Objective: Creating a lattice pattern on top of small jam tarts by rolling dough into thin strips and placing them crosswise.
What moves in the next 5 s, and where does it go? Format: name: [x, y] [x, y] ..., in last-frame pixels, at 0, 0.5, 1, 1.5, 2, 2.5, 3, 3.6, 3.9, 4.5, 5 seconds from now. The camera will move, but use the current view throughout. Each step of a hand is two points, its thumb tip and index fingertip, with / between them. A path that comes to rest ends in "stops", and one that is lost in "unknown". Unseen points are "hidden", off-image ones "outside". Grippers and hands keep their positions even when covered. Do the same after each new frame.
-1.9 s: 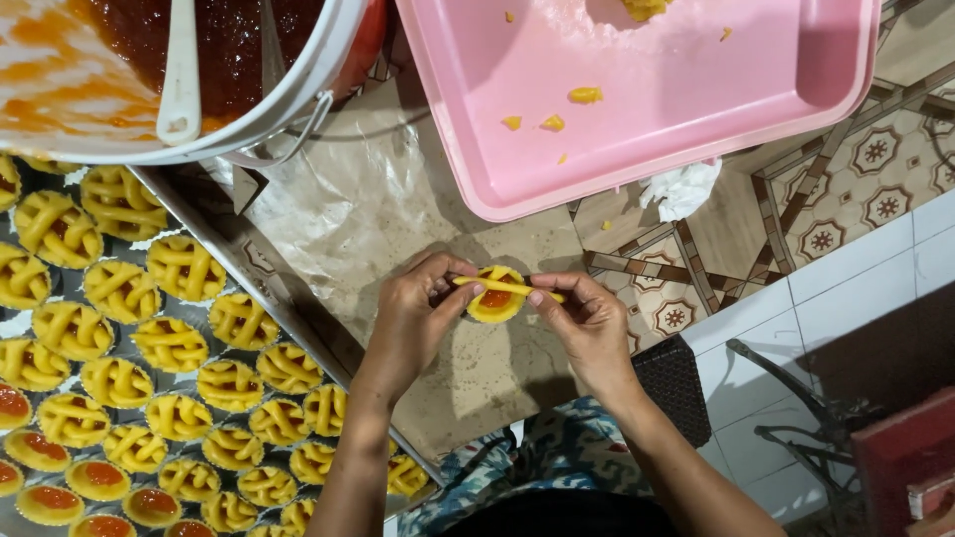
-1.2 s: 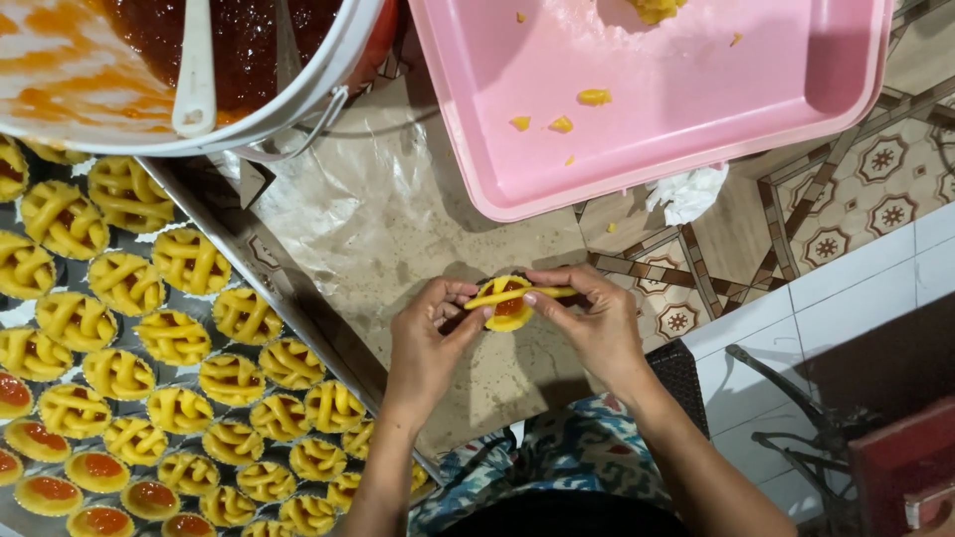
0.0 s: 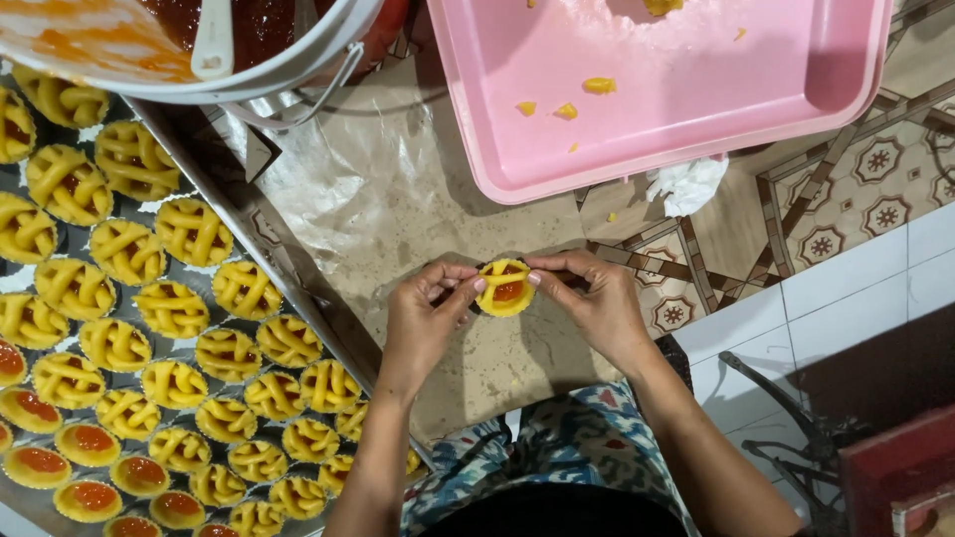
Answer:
left hand: [484, 282]/[479, 278] [484, 285]/[481, 281] [485, 286]/[483, 279] [474, 282]/[478, 276] [476, 284]/[477, 277] [478, 283]/[476, 281] [472, 281]/[477, 281] [468, 246]/[472, 234] [531, 148]/[527, 114] [451, 314]/[448, 272] [459, 367]/[467, 332]
right hand: [531, 278]/[527, 262] [538, 279]/[533, 268] [542, 277]/[535, 269] [544, 274]/[534, 269] [533, 278]/[536, 267] [531, 280]/[528, 271] [538, 272]/[531, 269] [605, 223]/[587, 229] [592, 107]/[591, 68] [588, 140]/[555, 107] [545, 127]/[530, 131]

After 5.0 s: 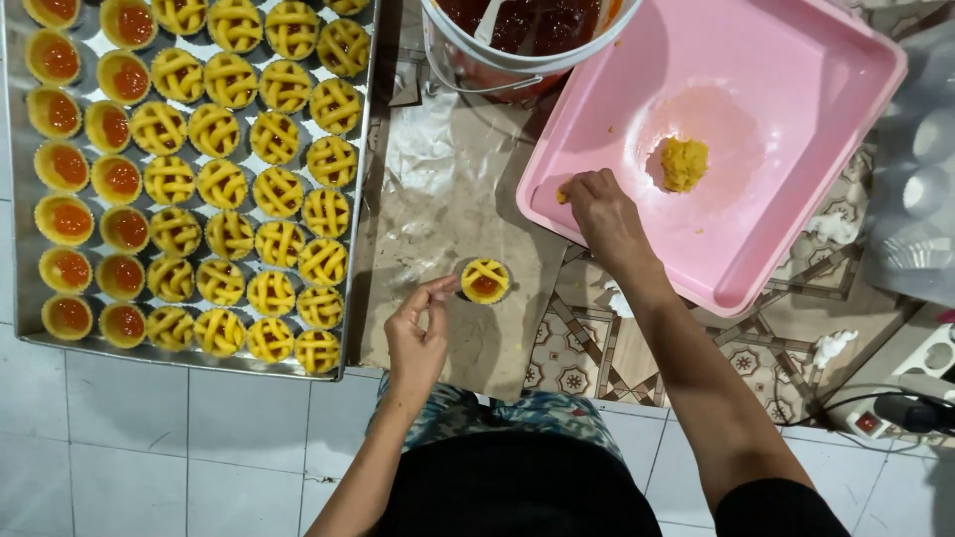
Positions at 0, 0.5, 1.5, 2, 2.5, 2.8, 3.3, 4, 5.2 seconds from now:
thin yellow dough strip: [564, 194] [475, 323] [523, 339] [497, 376] [468, 416] [450, 441] hidden hidden hidden
left hand: [437, 295]/[458, 275] [458, 260]/[496, 251] [477, 278]/[524, 234] [417, 292]/[502, 213] [357, 344]/[447, 248] [395, 355]/[496, 292] [305, 391]/[395, 314] outside/[17, 524] [208, 336]/[259, 303]
right hand: [572, 196]/[563, 192] [491, 297]/[484, 280] [518, 298]/[604, 220] [469, 524]/[483, 422] outside [480, 526]/[480, 406] outside/[381, 418] outside outside

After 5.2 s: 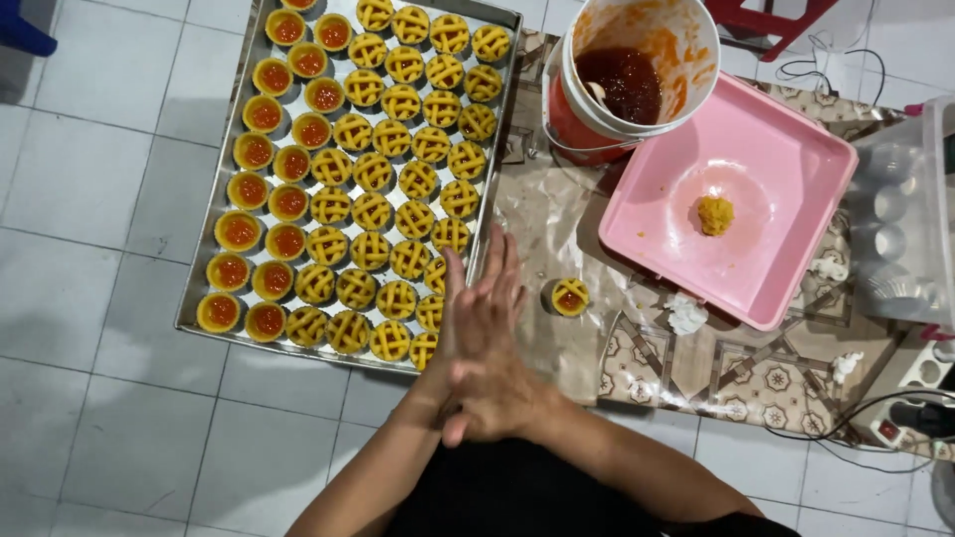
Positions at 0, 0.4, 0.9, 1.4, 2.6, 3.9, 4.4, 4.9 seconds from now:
thin yellow dough strip: hidden [504, 315] [493, 299] hidden [523, 270] [565, 304] hidden hidden
left hand: [446, 259]/[499, 229] [440, 245]/[526, 231] [447, 251]/[525, 232] [442, 248]/[514, 230] [507, 269]/[534, 257] [535, 265]/[568, 278] [579, 270]/[598, 237] [522, 256]/[558, 226]
right hand: [455, 423]/[460, 328] [561, 253]/[549, 165] [482, 262]/[524, 205] [458, 316]/[516, 226] [526, 251]/[527, 238] [565, 315]/[573, 294] [637, 226]/[669, 179] [548, 299]/[609, 223]

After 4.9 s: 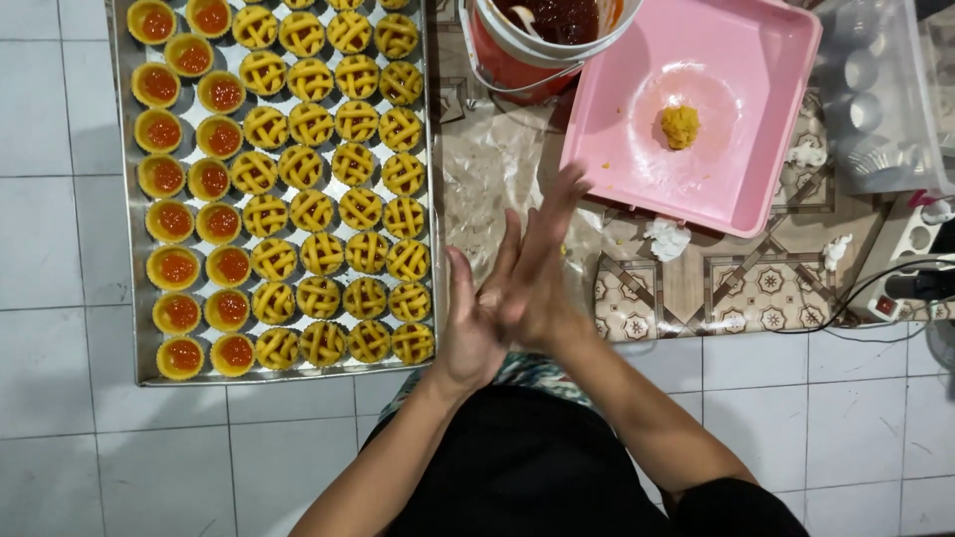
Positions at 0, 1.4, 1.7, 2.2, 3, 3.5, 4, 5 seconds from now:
small jam tart in a metal mould: [549, 244] [549, 244] [549, 244] [553, 249] [541, 259] [543, 258] [544, 255] [544, 264]
thin yellow dough strip: hidden [548, 294] [572, 279] [578, 263] [551, 246] [555, 248] [554, 246] [550, 253]
left hand: [468, 265]/[504, 215] [518, 238]/[529, 232] [529, 228]/[533, 243] [560, 202]/[558, 217] [538, 248]/[539, 246] [537, 250]/[535, 244] [540, 243]/[537, 241] [533, 258]/[527, 254]
right hand: [507, 306]/[556, 210] [543, 312]/[545, 302] [571, 287]/[568, 284] [577, 271]/[575, 265] [554, 270]/[562, 255] [557, 268]/[562, 261] stops

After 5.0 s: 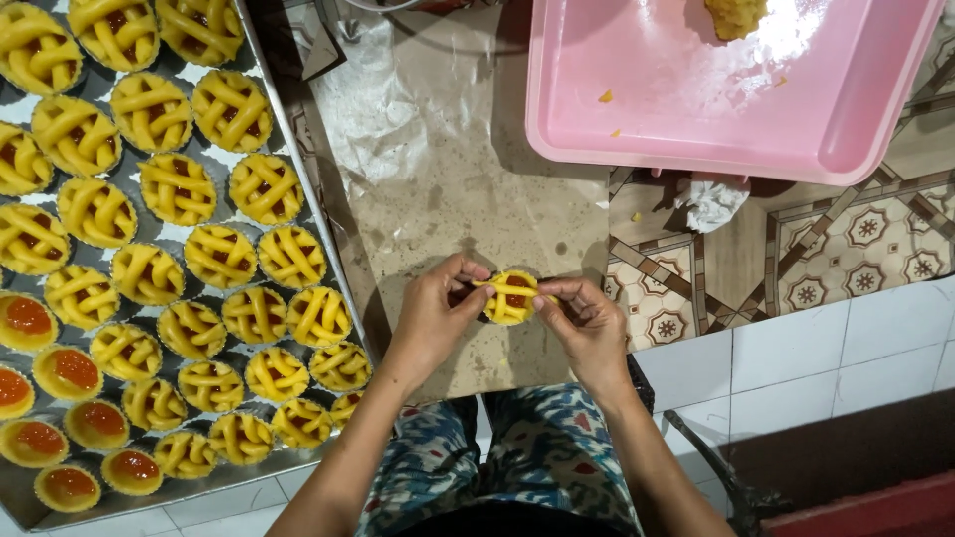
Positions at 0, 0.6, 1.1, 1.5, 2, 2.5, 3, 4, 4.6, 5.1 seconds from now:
small jam tart in a metal mould: [510, 297] [510, 299] [511, 301] [514, 299] [510, 298] [514, 301] [510, 303] [510, 308] [497, 315] [497, 315]
small piece of yellow dough: hidden hidden hidden hidden [559, 282] hidden hidden hidden [548, 274] [829, 5]
left hand: [491, 295]/[485, 283] [491, 293]/[487, 286] [488, 293]/[487, 287] [483, 289]/[488, 285] [471, 279]/[482, 277] [474, 289]/[474, 290] [499, 309]/[472, 294] [506, 314]/[477, 293] [531, 316]/[535, 279] [646, 285]/[632, 234]
right hand: [530, 302]/[538, 285] [530, 299]/[537, 286] [535, 297]/[540, 285] [542, 290]/[540, 280] [569, 276]/[556, 265] [522, 274]/[511, 266] [514, 281]/[507, 280] [509, 277]/[505, 276] [546, 290]/[540, 268] [808, 5]/outside

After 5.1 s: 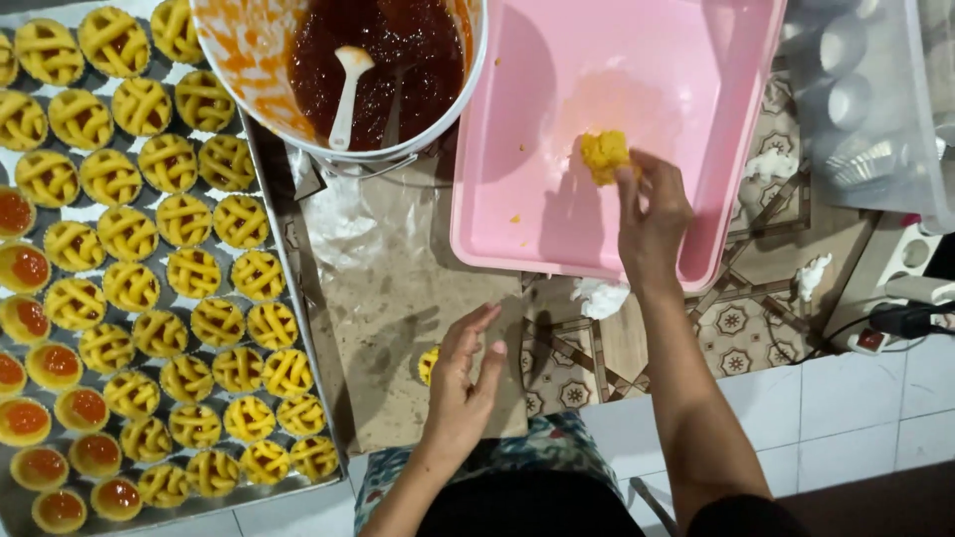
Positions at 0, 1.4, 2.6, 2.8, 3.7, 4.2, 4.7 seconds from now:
small piece of yellow dough: [633, 170] [448, 452] hidden hidden hidden hidden hidden
left hand: [502, 346]/[500, 311] [390, 361]/[461, 320] outside/[302, 491] outside/[252, 506] outside outside outside
right hand: [619, 169]/[629, 155] [441, 414]/[449, 339] outside outside outside outside outside

